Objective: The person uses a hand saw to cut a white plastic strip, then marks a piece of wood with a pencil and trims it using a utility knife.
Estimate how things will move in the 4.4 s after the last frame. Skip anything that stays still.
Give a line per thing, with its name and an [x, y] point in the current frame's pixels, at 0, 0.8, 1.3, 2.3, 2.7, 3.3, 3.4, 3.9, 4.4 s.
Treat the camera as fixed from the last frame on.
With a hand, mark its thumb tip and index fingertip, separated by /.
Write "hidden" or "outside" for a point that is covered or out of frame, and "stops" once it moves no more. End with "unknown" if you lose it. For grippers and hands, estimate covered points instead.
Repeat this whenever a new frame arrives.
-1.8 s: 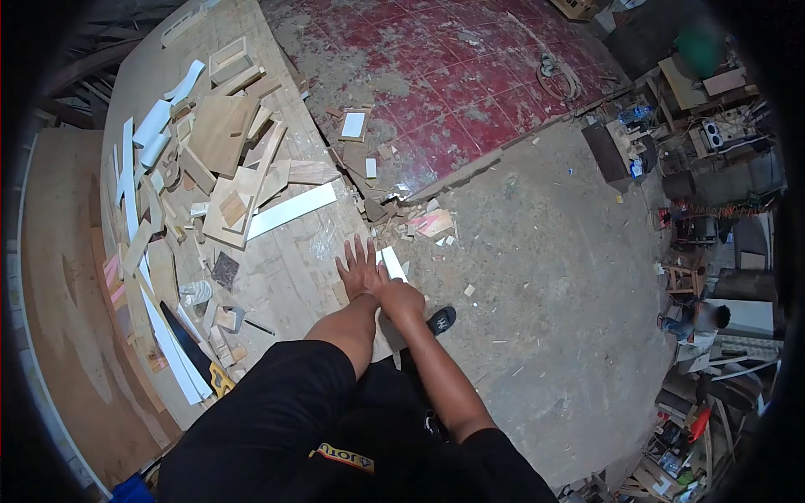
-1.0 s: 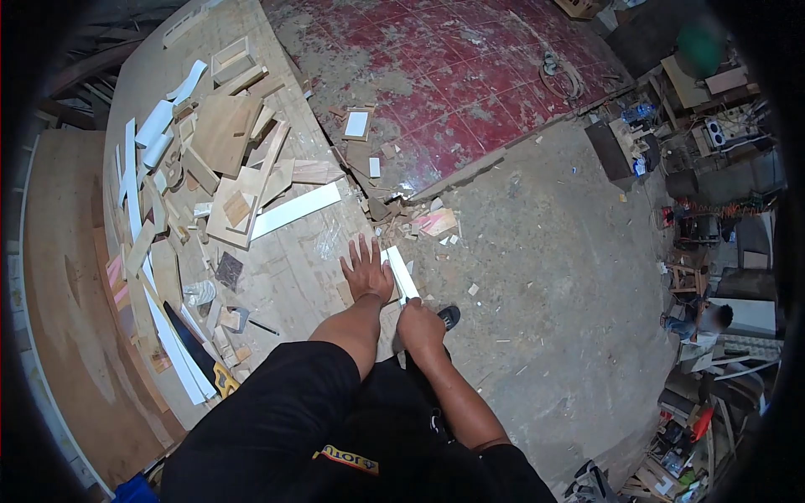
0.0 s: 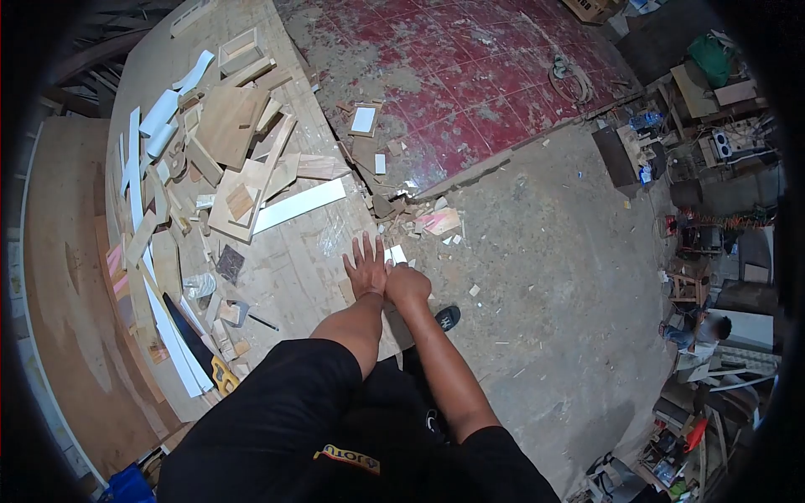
utility knife: [398, 264] [404, 280] [406, 277] [411, 303] [396, 263] [402, 270] [404, 276] [400, 272] [406, 283]
right hand: [393, 273]/[392, 270] [395, 289]/[405, 288] [402, 283]/[409, 285] [409, 312]/[413, 313] [389, 269]/[396, 269] [397, 277]/[404, 279] [400, 285]/[406, 287] [394, 280]/[395, 265] [401, 291]/[408, 292]

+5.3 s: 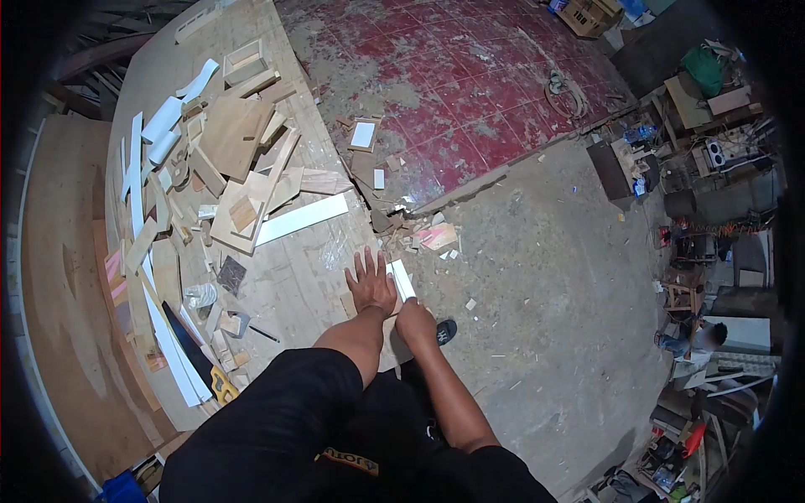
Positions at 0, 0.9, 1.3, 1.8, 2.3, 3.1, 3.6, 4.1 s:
utility knife: [409, 299] [412, 307] [412, 309] [402, 286] [401, 286] [410, 304] [404, 287] [402, 280]
right hand: [406, 310]/[411, 309] [410, 319]/[413, 317] [409, 318]/[413, 318] [399, 291]/[403, 295] [396, 295]/[402, 290] [409, 314]/[412, 312] [402, 295]/[405, 295] [398, 287]/[403, 288]

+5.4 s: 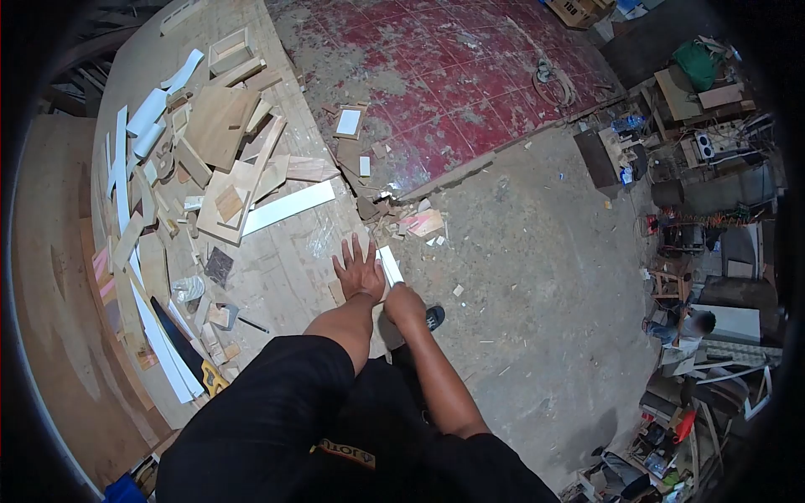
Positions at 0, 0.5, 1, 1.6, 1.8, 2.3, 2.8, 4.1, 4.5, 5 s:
utility knife: [398, 284] [387, 267] [390, 273] [387, 266] [398, 288] [392, 278] [385, 264] [385, 264] [399, 294] [397, 292]
right hand: [391, 295]/[395, 284] [381, 277]/[385, 279] [383, 282]/[390, 283] [381, 273]/[385, 274] [392, 296]/[398, 297] [387, 284]/[392, 287] [379, 270]/[380, 271] [378, 269]/[382, 269] [396, 303]/[400, 305] [390, 301]/[397, 299]

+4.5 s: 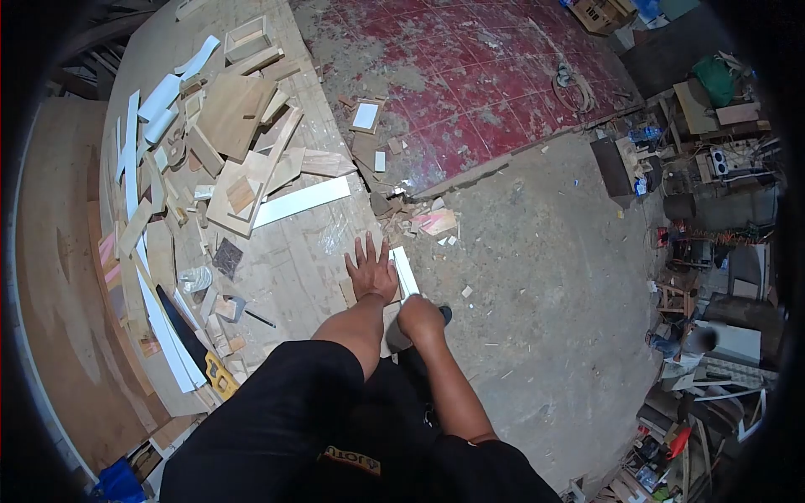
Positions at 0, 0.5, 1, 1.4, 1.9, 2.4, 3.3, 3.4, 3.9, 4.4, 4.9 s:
utility knife: [411, 297] [409, 295] [411, 293] [402, 271] [401, 272] [409, 285] [397, 264] [402, 272] [415, 294] [403, 274] [413, 296]
right hand: [408, 307]/[412, 308] [402, 304]/[408, 301] [407, 303]/[412, 304] [395, 277]/[402, 276] [390, 274]/[398, 278] [401, 292]/[406, 295] [390, 268]/[395, 279] [395, 281]/[397, 282] [415, 309]/[421, 306] [394, 271]/[403, 283] [411, 309]/[413, 311]

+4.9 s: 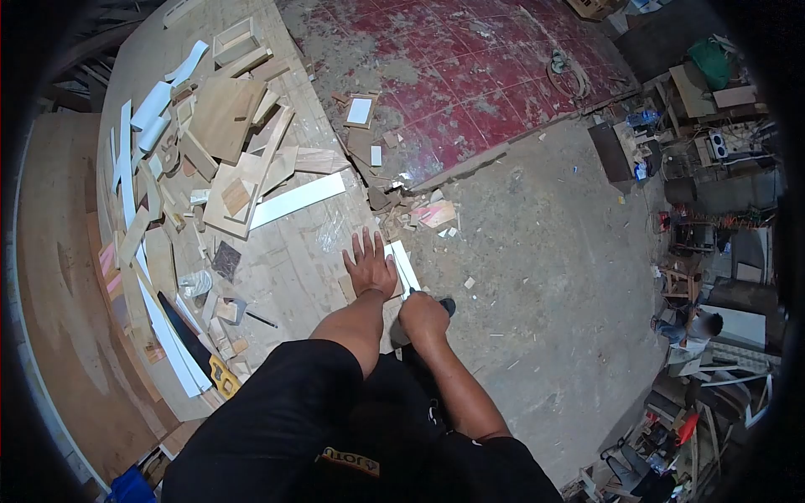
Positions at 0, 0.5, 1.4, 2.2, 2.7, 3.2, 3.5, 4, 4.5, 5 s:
utility knife: [413, 290] [409, 281] [411, 287] [403, 265] [402, 265] [407, 281] [407, 280] [402, 271] stops
right hand: [411, 304]/[413, 306] [408, 289]/[411, 293] [407, 297]/[412, 297] [398, 270]/[404, 274] [398, 272]/[402, 275] [404, 290]/[406, 293] [401, 287]/[406, 291] [397, 276]/[403, 278] stops

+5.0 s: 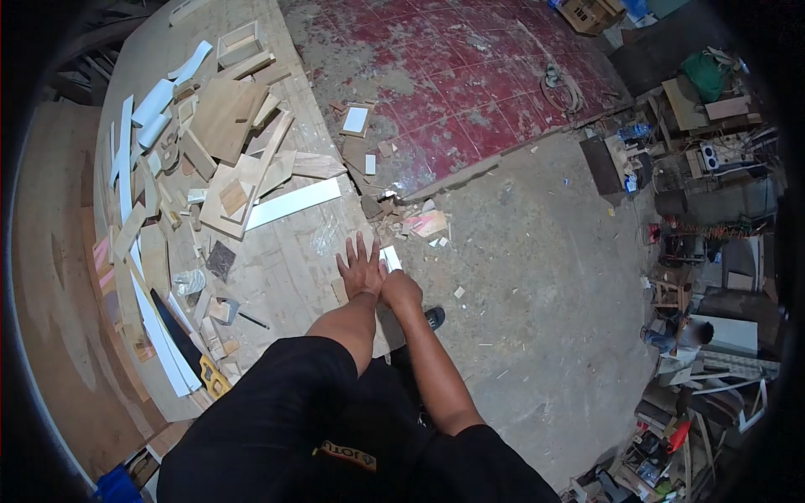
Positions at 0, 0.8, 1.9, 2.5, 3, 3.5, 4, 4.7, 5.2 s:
utility knife: [394, 270] [402, 288] [402, 291] [399, 283] [397, 277] stops
right hand: [388, 277]/[394, 281] [397, 301]/[402, 304] [400, 302]/[403, 302] [396, 294]/[399, 293] [394, 283]/[397, 286] [389, 278]/[394, 281] [395, 288]/[398, 291] [394, 287]/[399, 288] [390, 281]/[394, 283]

